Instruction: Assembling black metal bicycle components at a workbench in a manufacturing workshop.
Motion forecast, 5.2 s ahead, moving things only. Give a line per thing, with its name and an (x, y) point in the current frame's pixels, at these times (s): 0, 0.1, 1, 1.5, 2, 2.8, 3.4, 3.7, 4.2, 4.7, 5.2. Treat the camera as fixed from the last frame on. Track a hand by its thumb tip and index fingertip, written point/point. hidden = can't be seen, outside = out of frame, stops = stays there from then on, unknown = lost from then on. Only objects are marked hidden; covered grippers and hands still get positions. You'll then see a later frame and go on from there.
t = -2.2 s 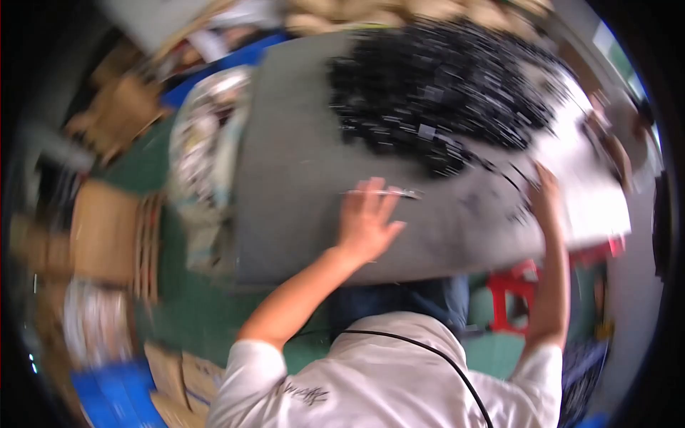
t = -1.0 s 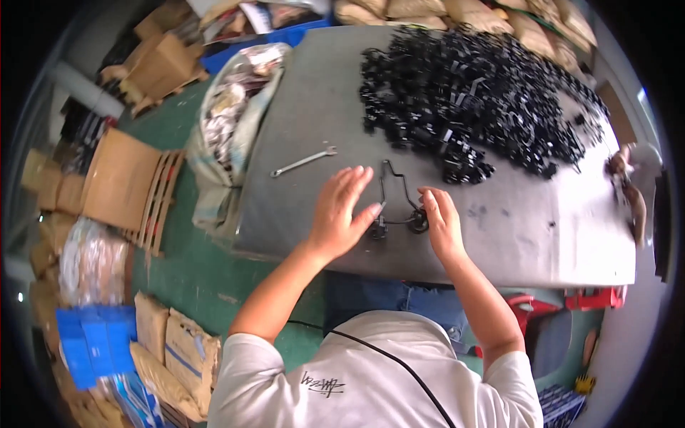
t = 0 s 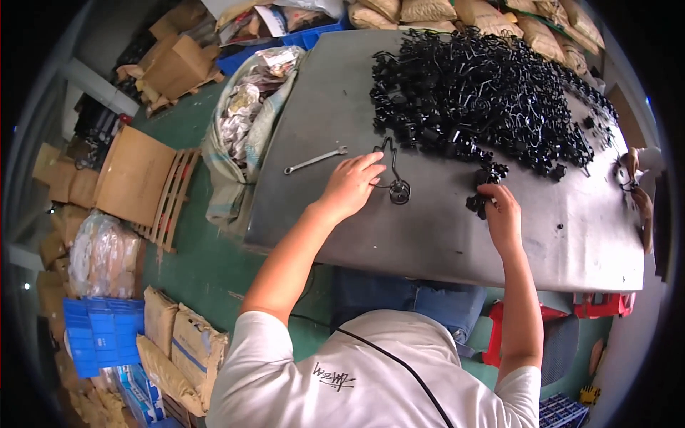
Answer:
black wire saddle frame with coil springs: (389, 173) (389, 173) (389, 173) (389, 173) (372, 173) (355, 176) stops
black metal seat clamp: (478, 202) (463, 213) (517, 232) (519, 235) (438, 221) (445, 209) (448, 210) (445, 209) (432, 208) stops
silver combination wrench: (316, 160) (316, 160) (337, 250) (491, 208) (510, 214) stops
left hand: (374, 183)/(382, 169) (374, 182)/(381, 165) (338, 246)/(336, 239) (469, 213)/(468, 191) (383, 190)/(376, 162) (440, 217)/(449, 192) (440, 215)/(448, 193) (437, 215)/(445, 192) (424, 213)/(436, 192) (425, 212)/(438, 190) (423, 208)/(435, 185)
right hand: (489, 204)/(482, 192) (479, 207)/(471, 198) (517, 240)/(524, 220) (512, 245)/(523, 223) (444, 228)/(448, 202) (460, 218)/(464, 215) (463, 219)/(464, 213) (459, 220)/(461, 212) (444, 220)/(447, 212) (435, 224)/(442, 200) (460, 217)/(465, 199)

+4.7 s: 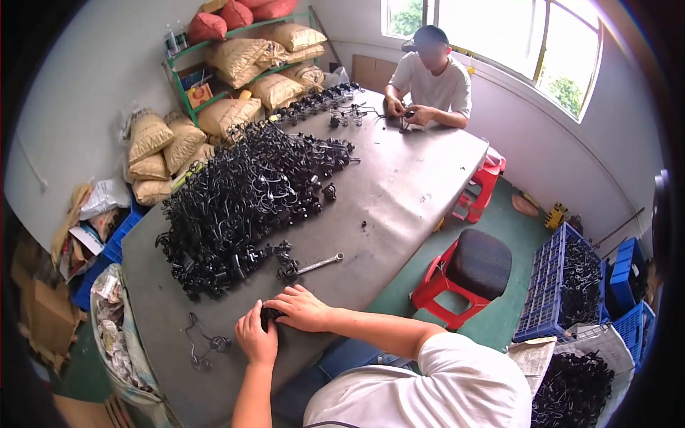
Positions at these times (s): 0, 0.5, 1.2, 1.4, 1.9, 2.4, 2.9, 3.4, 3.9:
black wire saddle frame with coil springs: (203, 342) (203, 342) (203, 342) (203, 342) (232, 337) (250, 338) stops
black metal seat clamp: (269, 316) (267, 312) (260, 314) (259, 317) (266, 292) (246, 319) stops
left hand: (268, 320)/(259, 302) (267, 319)/(256, 299) (178, 339)/(158, 327) (194, 344)/(182, 334) (228, 344)/(207, 329) (240, 336)/(226, 324) (242, 324)/(244, 325) (250, 331)/(238, 323) (256, 327)/(242, 310)
right hand: (280, 322)/(267, 305) (292, 300)/(281, 287) (266, 316)/(259, 306) (266, 319)/(260, 309) (276, 290)/(264, 277) (257, 314)/(241, 304) (252, 311)/(241, 304) (254, 314)/(244, 304) (267, 322)/(248, 299)

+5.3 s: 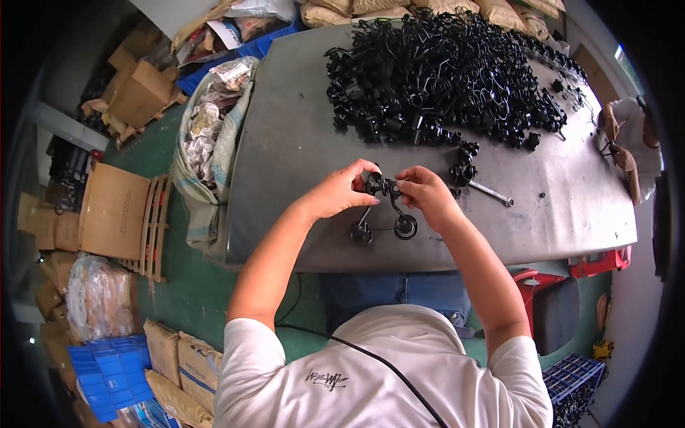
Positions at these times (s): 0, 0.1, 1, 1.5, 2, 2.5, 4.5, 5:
black metal seat clamp: (376, 183) (376, 183) (365, 186) (362, 183) (358, 182) (371, 188) (371, 189) (377, 192)
small black clamp plate: (455, 193) (455, 193) (455, 193) (455, 193) (441, 202) (427, 212) hidden hidden
left hand: (375, 203)/(375, 175) (376, 204)/(376, 175) (362, 200)/(340, 187) (363, 192)/(347, 191) (354, 193)/(346, 194) (369, 199)/(359, 196) stops
right hand: (400, 181)/(397, 177) (395, 184)/(394, 180) (373, 180)/(379, 170) (376, 179)/(377, 174) (443, 196)/(445, 190) (426, 214)/(427, 201) (474, 212)/(480, 198) (473, 205)/(477, 196)

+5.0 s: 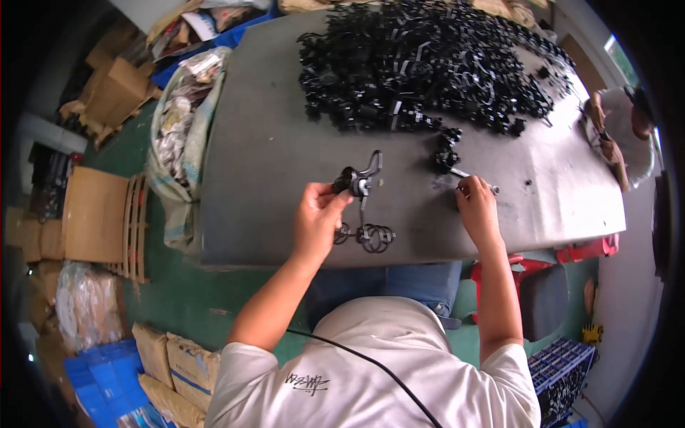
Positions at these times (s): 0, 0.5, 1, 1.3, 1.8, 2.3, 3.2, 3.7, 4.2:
black metal seat clamp: (352, 182) (360, 185) (361, 187) (362, 187) (363, 187) stops
small black nut: (461, 188) (380, 192) (380, 192) (382, 195) (380, 197) (383, 200) (384, 202) (390, 200) (382, 201)
right hand: (455, 192)/(460, 182) (382, 201)/(384, 189) (383, 198)/(389, 189) (382, 201)/(385, 190) (385, 204)/(381, 191) (385, 204)/(387, 194) (388, 200)/(395, 202) (401, 189)/(396, 203) (385, 199)/(395, 204)

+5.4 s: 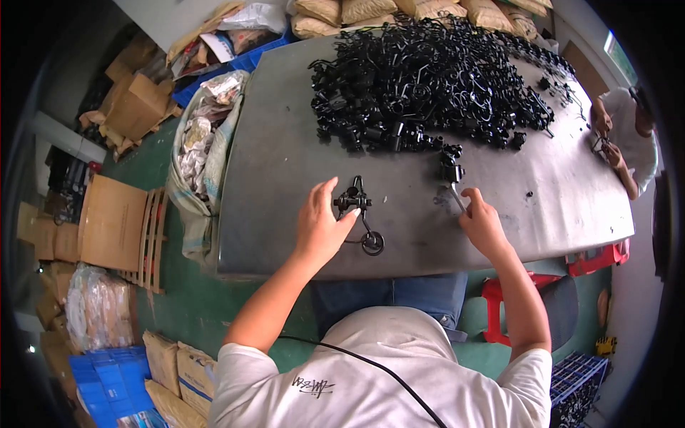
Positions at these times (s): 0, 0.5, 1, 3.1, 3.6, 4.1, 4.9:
black wire saddle frame with coil springs: (361, 221) (358, 221) (360, 224) (268, 190) (256, 183) stops
black metal seat clamp: (352, 200) (358, 197) (360, 199) (264, 165) (254, 161) stops
silver combination wrench: (460, 203) (436, 222) (412, 229) (506, 187) (511, 193) (515, 198) (515, 198)
black wire saddle frame with coil springs: hidden hidden hidden hidden hidden (479, 127) (372, 213)
left hand: (351, 211)/(334, 182) (350, 208)/(353, 185) (352, 208)/(355, 183) (263, 175)/(263, 152) (339, 203)/(334, 183) (341, 202)/(334, 183) (390, 230)/(387, 198)
right hand: (466, 214)/(463, 199) (432, 226)/(425, 217) (397, 219)/(398, 212) (503, 200)/(511, 203) (472, 116)/(483, 96) (478, 121)/(485, 122) (427, 198)/(427, 190)

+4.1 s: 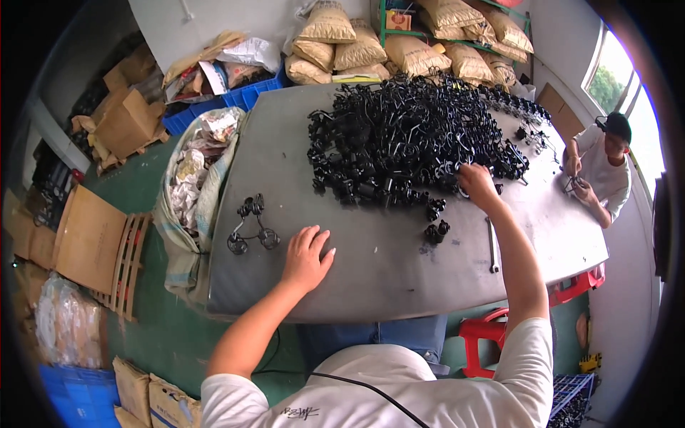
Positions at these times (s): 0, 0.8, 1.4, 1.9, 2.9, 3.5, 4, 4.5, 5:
black wire saddle frame with coil springs: (460, 182) (363, 263) (308, 239) (314, 242) (314, 242) (314, 242) (314, 242) (322, 239) (354, 249)
black metal seat clamp: (436, 231) (436, 231) (436, 231) (414, 254) (411, 253) (412, 252) (420, 252) (402, 250) (400, 238)
left hand: (332, 251)/(326, 233) (381, 278)/(379, 249) (356, 260)/(365, 230) (406, 258)/(413, 241) (403, 259)/(409, 238) (403, 259)/(409, 237) (404, 258)/(411, 240) (322, 236)/(315, 211) (338, 250)/(338, 226)
right hand: (460, 176)/(465, 177) (414, 249)/(414, 242) (425, 248)/(421, 237) (422, 267)/(423, 263) (425, 260)/(427, 251) (430, 260)/(430, 251) (432, 262)/(430, 245) (411, 258)/(411, 235) (410, 247)/(410, 228)

